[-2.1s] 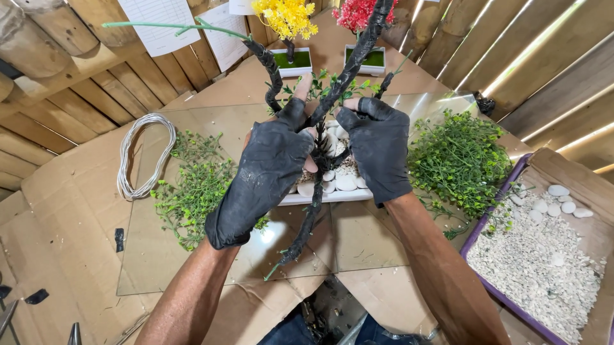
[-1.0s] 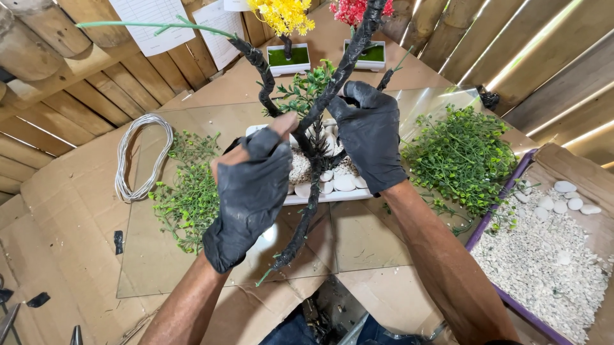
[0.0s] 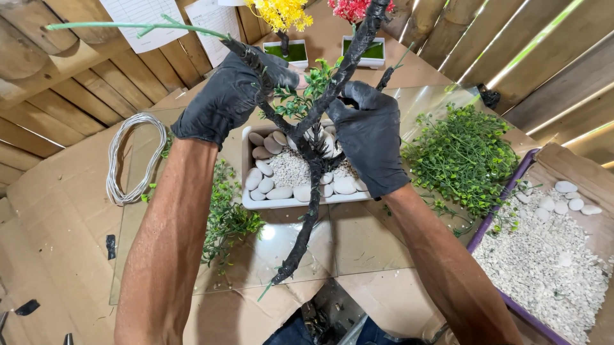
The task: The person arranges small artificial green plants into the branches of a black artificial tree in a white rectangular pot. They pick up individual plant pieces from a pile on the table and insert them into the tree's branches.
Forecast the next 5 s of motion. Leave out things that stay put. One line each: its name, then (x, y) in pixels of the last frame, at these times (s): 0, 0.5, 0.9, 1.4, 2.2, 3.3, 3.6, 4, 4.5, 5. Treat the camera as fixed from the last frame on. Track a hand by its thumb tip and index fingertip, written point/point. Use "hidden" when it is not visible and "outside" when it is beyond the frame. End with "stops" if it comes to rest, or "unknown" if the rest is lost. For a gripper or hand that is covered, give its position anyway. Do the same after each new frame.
green leafy plastic sprig: (319, 78) (320, 77) (317, 77) (315, 75) (319, 79) (310, 82) (311, 82) (311, 82) (313, 85) (311, 89)
left hand: (277, 76)/(287, 70) (255, 89)/(284, 77) (256, 89)/(285, 80) (291, 83)/(293, 87) (269, 63)/(285, 53) (278, 88)/(285, 92) (283, 83)/(285, 91) (275, 74)/(290, 76) (281, 83)/(287, 81) (283, 85)/(274, 89)
right hand: (335, 97)/(352, 113) (330, 98)/(339, 112) (330, 94)/(320, 95) (315, 95)/(306, 97) (332, 111)/(331, 115) (341, 109)/(350, 105) (325, 113)/(334, 103) (310, 107)/(315, 113) (326, 110)/(339, 130) (385, 126)/(383, 119)

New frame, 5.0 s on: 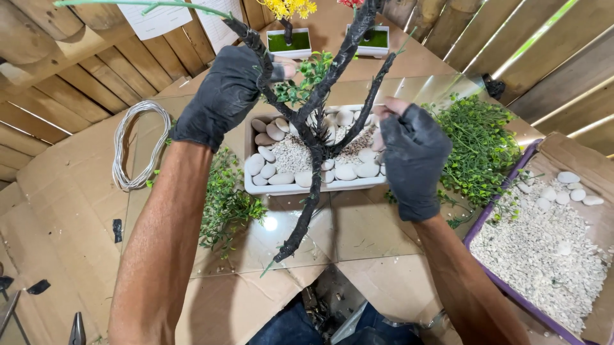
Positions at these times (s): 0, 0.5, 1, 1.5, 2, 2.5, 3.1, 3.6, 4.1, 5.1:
green leafy plastic sprig: (391, 196) (391, 196) (391, 196) (417, 196) (415, 196) (412, 205) (431, 210) (419, 210) (422, 206) (393, 208)
left hand: (286, 71)/(277, 75) (269, 136)/(263, 122) (262, 144)/(243, 131) (264, 147)/(248, 131) (261, 150)/(245, 132) (260, 151)/(246, 133) (271, 155)/(261, 138) (269, 157)/(253, 137) (273, 261)/(281, 251) (376, 218)/(369, 208)
right hand: (387, 110)/(385, 104) (407, 197)/(419, 185) (400, 207)/(409, 200) (422, 207)/(425, 201) (420, 205)/(427, 205) (423, 213)/(416, 210) (472, 216)/(463, 204) (404, 207)/(416, 207) (431, 220)/(428, 220) (391, 219)/(416, 194)

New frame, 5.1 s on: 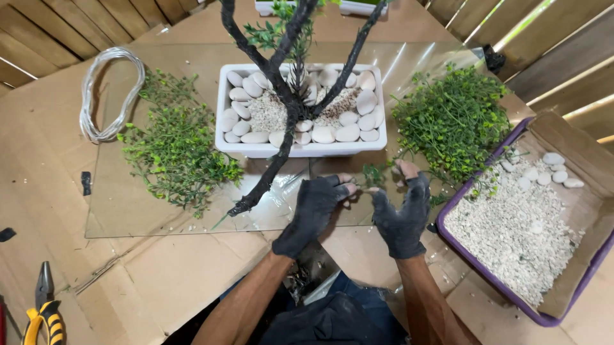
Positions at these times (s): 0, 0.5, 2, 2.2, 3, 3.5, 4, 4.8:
green leafy plastic sprig: (373, 175) (375, 178) (373, 172) (363, 175) (355, 176) (363, 183) (364, 185) (410, 137)
left hand: (356, 185)/(350, 175) (362, 194)/(358, 185) (358, 187)/(351, 177) (338, 189)/(344, 178) (326, 192)/(338, 181) (325, 197)/(340, 184) (325, 196)/(341, 184) (347, 182)/(349, 177)
right hand: (369, 186)/(398, 162) (363, 191)/(382, 178) (361, 182)/(379, 168) (359, 184)/(373, 170) (358, 190)/(372, 179) (358, 190)/(372, 186) (357, 191)/(374, 185) (373, 147)/(382, 155)

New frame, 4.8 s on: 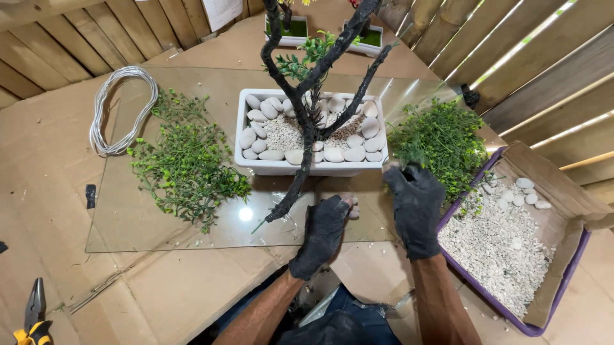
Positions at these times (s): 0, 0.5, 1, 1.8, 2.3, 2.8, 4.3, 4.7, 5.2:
green leafy plastic sprig: (411, 155) (361, 73) (352, 63) (349, 63) (346, 62) (343, 61) (335, 61) stops
left hand: (350, 197)/(351, 193) (351, 201)/(352, 195) (300, 217)/(310, 223) (282, 113)/(273, 102) (291, 103)/(281, 90) (299, 107)/(288, 93) (313, 99)/(293, 90) stops
right hand: (378, 163)/(386, 171) (346, 90)/(347, 91) (337, 86)/(338, 91) (343, 85)/(333, 85) (350, 90)/(331, 87) (336, 89)/(326, 89) (345, 90)/(326, 96) (344, 83)/(327, 86) (333, 79)/(330, 78)

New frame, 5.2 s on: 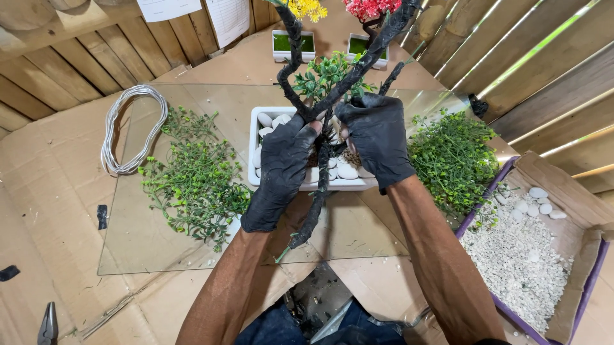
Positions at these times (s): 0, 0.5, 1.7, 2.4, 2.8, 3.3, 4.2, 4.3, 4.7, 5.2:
green leafy sprig with lime tips: hidden hidden (425, 197) (425, 197) (425, 197) (425, 197) (446, 163) (456, 165) (472, 174) (449, 154)
left hand: (328, 117)/(311, 107) (325, 119)/(312, 107) (315, 123)/(311, 115) (318, 127)/(319, 119) (323, 125)/(317, 126) (314, 125)/(310, 121) (319, 120)/(316, 114) (320, 125)/(325, 117) (321, 125)/(326, 115) (319, 124)/(321, 116)
right hand: (348, 97)/(343, 96) (390, 156)/(392, 151) (368, 200)/(368, 204) (368, 203)/(368, 207) (391, 197)/(396, 197) (446, 196)/(447, 184) (449, 177)/(451, 169) (455, 176)/(448, 175) (431, 172)/(426, 158) (413, 168)/(401, 170)

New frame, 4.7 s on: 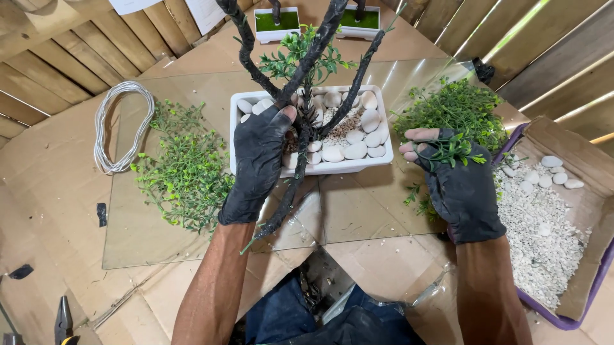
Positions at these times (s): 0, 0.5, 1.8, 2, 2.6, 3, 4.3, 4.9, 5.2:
green leafy sprig with lime tips: (455, 150) (428, 130) (340, 66) (340, 69) (337, 71) (333, 67) (330, 79) (325, 79) (325, 82)
left hand: (290, 109)/(296, 98) (290, 108)/(293, 99) (296, 100)/(286, 90) (294, 101)/(285, 90) (294, 101)/(286, 90) (293, 101)/(286, 90) (296, 100)/(289, 90) (290, 104)/(286, 95) (291, 100)/(284, 93)
right hand: (415, 150)/(410, 135) (394, 147)/(382, 151) (321, 91)/(325, 95) (323, 85)/(327, 93) (319, 80)/(324, 91) (311, 79)/(319, 90) (311, 92)/(331, 99) (310, 94)/(326, 95) (333, 122)/(340, 115)

